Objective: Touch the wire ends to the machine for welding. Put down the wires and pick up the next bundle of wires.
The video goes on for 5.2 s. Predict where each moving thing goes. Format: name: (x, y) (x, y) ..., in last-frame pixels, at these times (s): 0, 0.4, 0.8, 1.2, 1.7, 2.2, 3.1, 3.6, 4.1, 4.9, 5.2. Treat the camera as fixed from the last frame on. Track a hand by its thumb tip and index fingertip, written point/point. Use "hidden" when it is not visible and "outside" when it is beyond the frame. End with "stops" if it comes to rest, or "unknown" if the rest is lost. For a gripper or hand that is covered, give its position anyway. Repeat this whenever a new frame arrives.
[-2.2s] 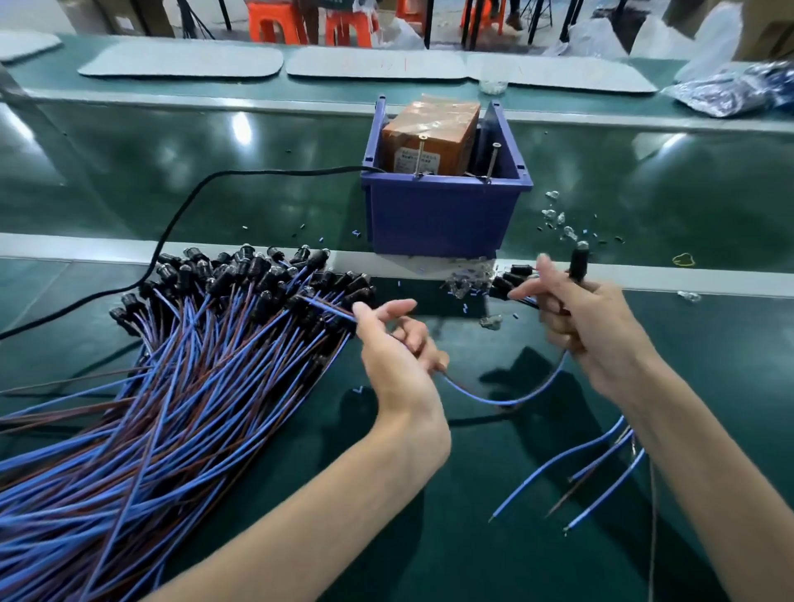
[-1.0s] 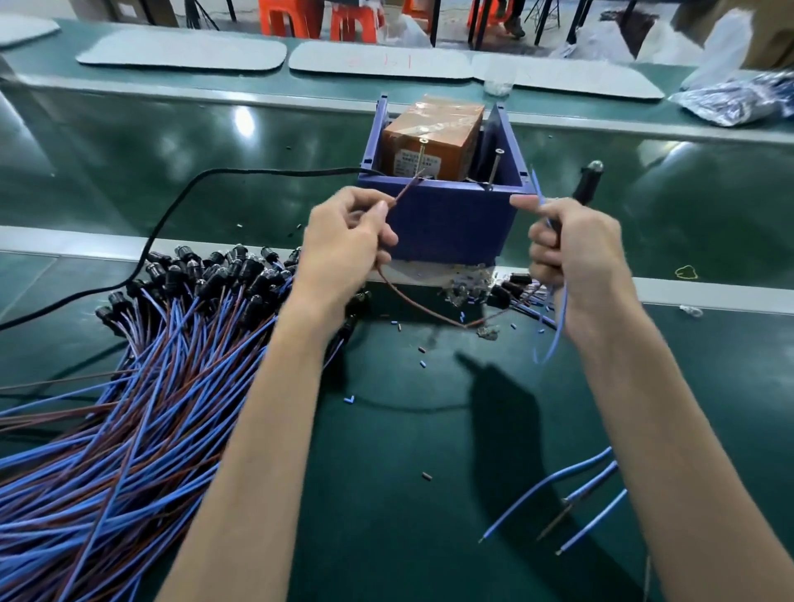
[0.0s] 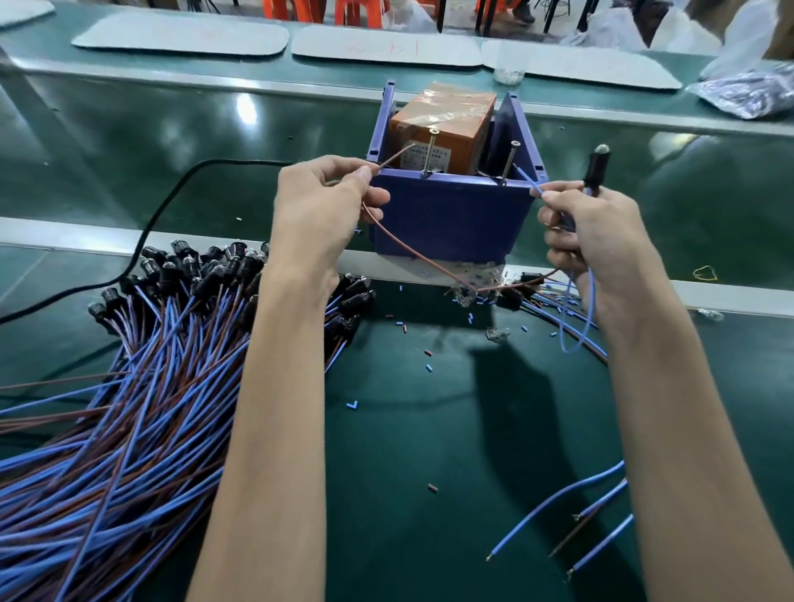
bulb socket with blue and brown wires: (527, 283) (527, 286) (524, 289) (524, 288) (521, 290) (642, 453) hidden hidden hidden hidden hidden
bulb socket with blue and brown wires: hidden hidden hidden hidden hidden hidden hidden (344, 330) (407, 257) (506, 302) (507, 301)
left hand: (361, 169)/(377, 169) (376, 175)/(394, 178) (382, 184)/(402, 188) (384, 186)/(404, 191) (386, 185)/(406, 188) (467, 341)/(478, 332) (380, 289)/(377, 281) (366, 314)/(378, 293) (421, 235)/(399, 275) (337, 151)/(369, 174) (352, 174)/(358, 156)
right hand: (544, 197)/(537, 192) (539, 194)/(533, 189) (526, 197)/(522, 194) (543, 201)/(539, 187) (532, 199)/(528, 188) (541, 245)/(531, 295) (360, 329)/(359, 294) (328, 340)/(340, 321) (473, 226)/(477, 232) (587, 196)/(568, 188) (583, 168)/(566, 165)

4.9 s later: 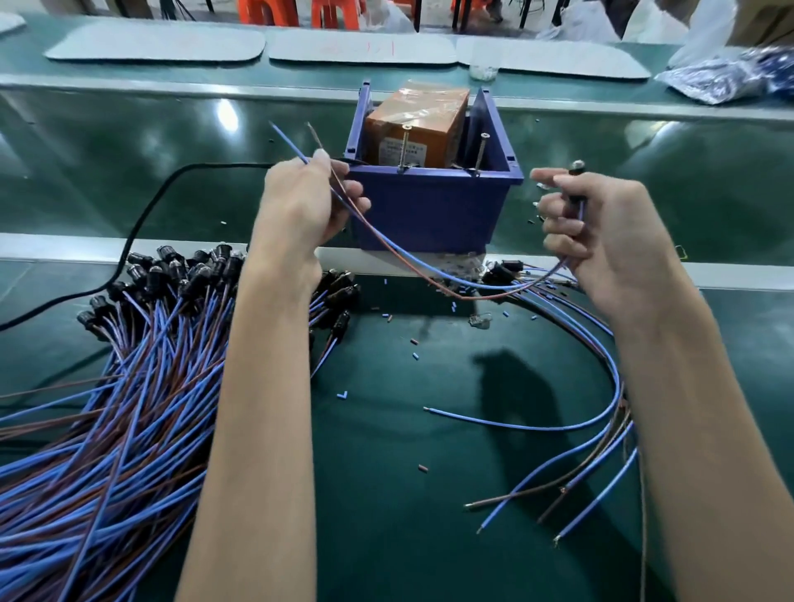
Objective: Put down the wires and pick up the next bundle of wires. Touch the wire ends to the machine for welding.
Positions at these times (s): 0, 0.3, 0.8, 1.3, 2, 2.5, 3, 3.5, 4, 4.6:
bulb socket with blue and brown wires: (484, 288) (485, 287) (489, 369) (446, 358) (482, 336) (502, 307) stops
left hand: (313, 150)/(345, 171) (329, 172)/(333, 154) (424, 186)/(434, 181) (469, 174)/(468, 174) (400, 165)/(411, 171) (376, 176)/(389, 176) (379, 178)/(388, 171) (384, 178)/(399, 171) stops
right hand: (554, 182)/(535, 176) (548, 156)/(531, 154) (480, 179)/(447, 239) (411, 244)/(414, 254) (484, 196)/(472, 207) (534, 195)/(517, 182) (526, 198)/(506, 180) (519, 198)/(501, 181) (518, 201)/(515, 201) (514, 203)/(515, 210)

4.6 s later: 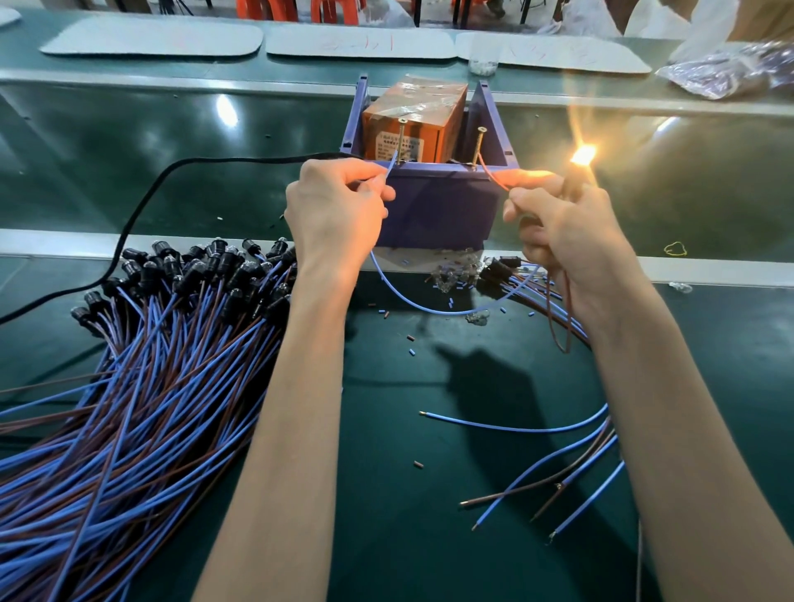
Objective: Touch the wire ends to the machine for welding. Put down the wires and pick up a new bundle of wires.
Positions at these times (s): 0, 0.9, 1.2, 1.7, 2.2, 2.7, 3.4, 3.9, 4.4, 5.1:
bulb socket with blue and brown wires: (496, 303) (584, 381) (597, 388) (602, 405) hidden hidden hidden hidden hidden hidden
bulb socket with blue and brown wires: hidden hidden hidden hidden (313, 371) (428, 315) (522, 216) (536, 269) (516, 325) (528, 223)
left hand: (377, 170)/(394, 170) (421, 317)/(404, 321) (366, 305)/(373, 282) (354, 271)/(366, 259) (348, 264)/(368, 255) (424, 261)/(449, 246) (510, 205)/(473, 196) (438, 148)/(460, 167) (477, 239)/(486, 270) (489, 189)/(497, 216)
right hand: (511, 198)/(511, 204) (503, 250)/(501, 278) (512, 277)/(520, 284) (511, 277)/(508, 241) (332, 342)/(330, 332) (487, 224)/(495, 210) (606, 153)/(584, 163) (628, 155)/(606, 173) (609, 140)/(537, 196) (653, 126)/(594, 159)

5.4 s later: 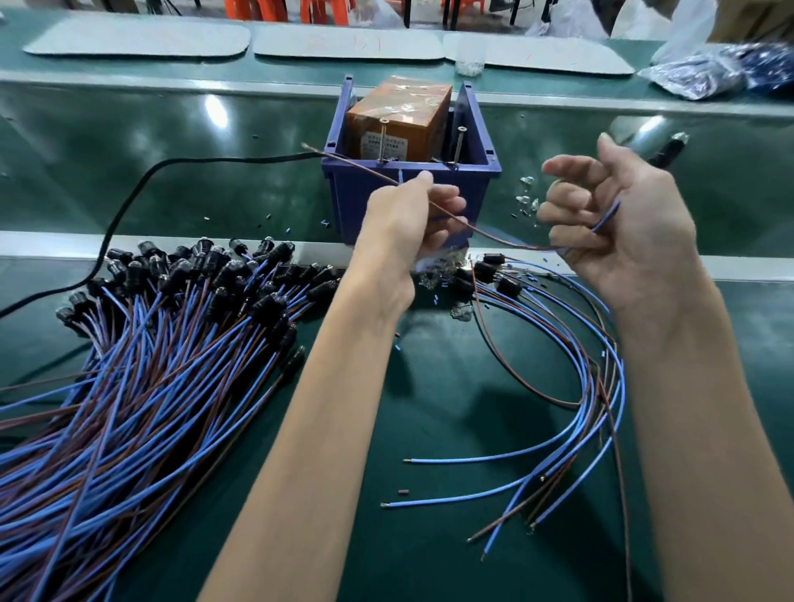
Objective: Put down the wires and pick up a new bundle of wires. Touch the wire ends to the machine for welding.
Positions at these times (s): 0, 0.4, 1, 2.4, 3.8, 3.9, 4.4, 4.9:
bulb socket with blue and brown wires: (509, 245) (509, 303) (483, 338) (481, 300) (471, 305) stops
left hand: (421, 176)/(460, 196) (398, 161)/(433, 184) (468, 167)/(504, 196) (355, 163)/(387, 164) (346, 173)/(367, 165) stops
right hand: (588, 139)/(552, 167) (554, 161)/(534, 192) (448, 230)/(461, 229) (511, 185)/(508, 175) (491, 208)/(469, 176) (492, 205)/(468, 176) (495, 211)/(474, 199) (503, 208)/(486, 170)

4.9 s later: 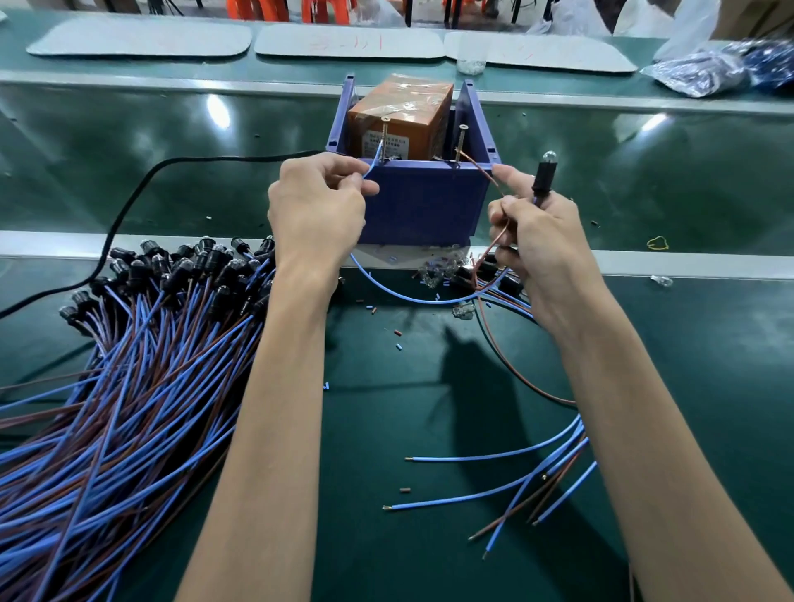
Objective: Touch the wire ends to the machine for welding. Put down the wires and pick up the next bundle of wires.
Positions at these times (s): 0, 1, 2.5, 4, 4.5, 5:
bulb socket with blue and brown wires: (471, 297) (471, 306) (572, 377) hidden hidden hidden
bulb socket with blue and brown wires: hidden hidden hidden (428, 245) (469, 194) (509, 273)
left hand: (350, 172)/(370, 167) (353, 184)/(373, 182) (494, 382)/(470, 363) (554, 269)/(501, 345) (393, 140)/(461, 160) (347, 185)/(401, 193)
right hand: (504, 206)/(488, 167) (505, 194)/(483, 190) (506, 294)/(495, 274) (514, 186)/(525, 164) (619, 142)/(592, 123) (650, 151)/(628, 156)

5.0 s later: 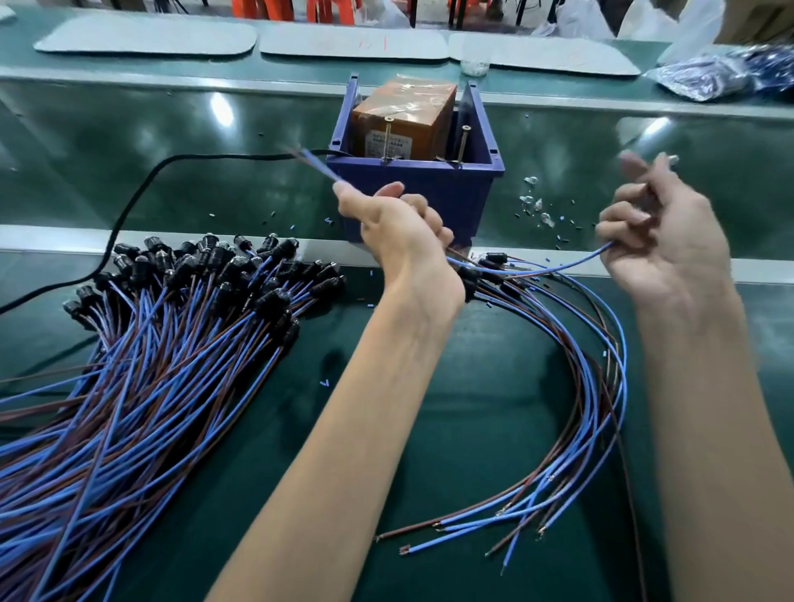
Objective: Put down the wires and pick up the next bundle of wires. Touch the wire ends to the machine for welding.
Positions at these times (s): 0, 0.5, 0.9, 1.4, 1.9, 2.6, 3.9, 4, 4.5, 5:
bulb socket with blue and brown wires: (509, 273) (504, 318) (484, 326) (483, 296) (473, 295) (466, 295) (464, 290) (464, 290) (467, 307) (541, 392)
left hand: (350, 184)/(402, 192) (474, 168)/(502, 203) (490, 190)/(501, 223) (371, 143)/(383, 152) (343, 177)/(357, 172) (341, 182)/(361, 175) (344, 171)/(366, 173) (345, 170)/(367, 172) (363, 192)/(376, 207) (472, 326)/(450, 340)
right hand: (650, 154)/(629, 159) (569, 148)/(521, 172) (499, 185)/(502, 198) (505, 195)/(497, 181) (502, 207)/(486, 179) (489, 210)/(476, 179) (497, 215)/(482, 180) (497, 214)/(483, 179) (487, 223)/(467, 201) (476, 236)/(488, 281)

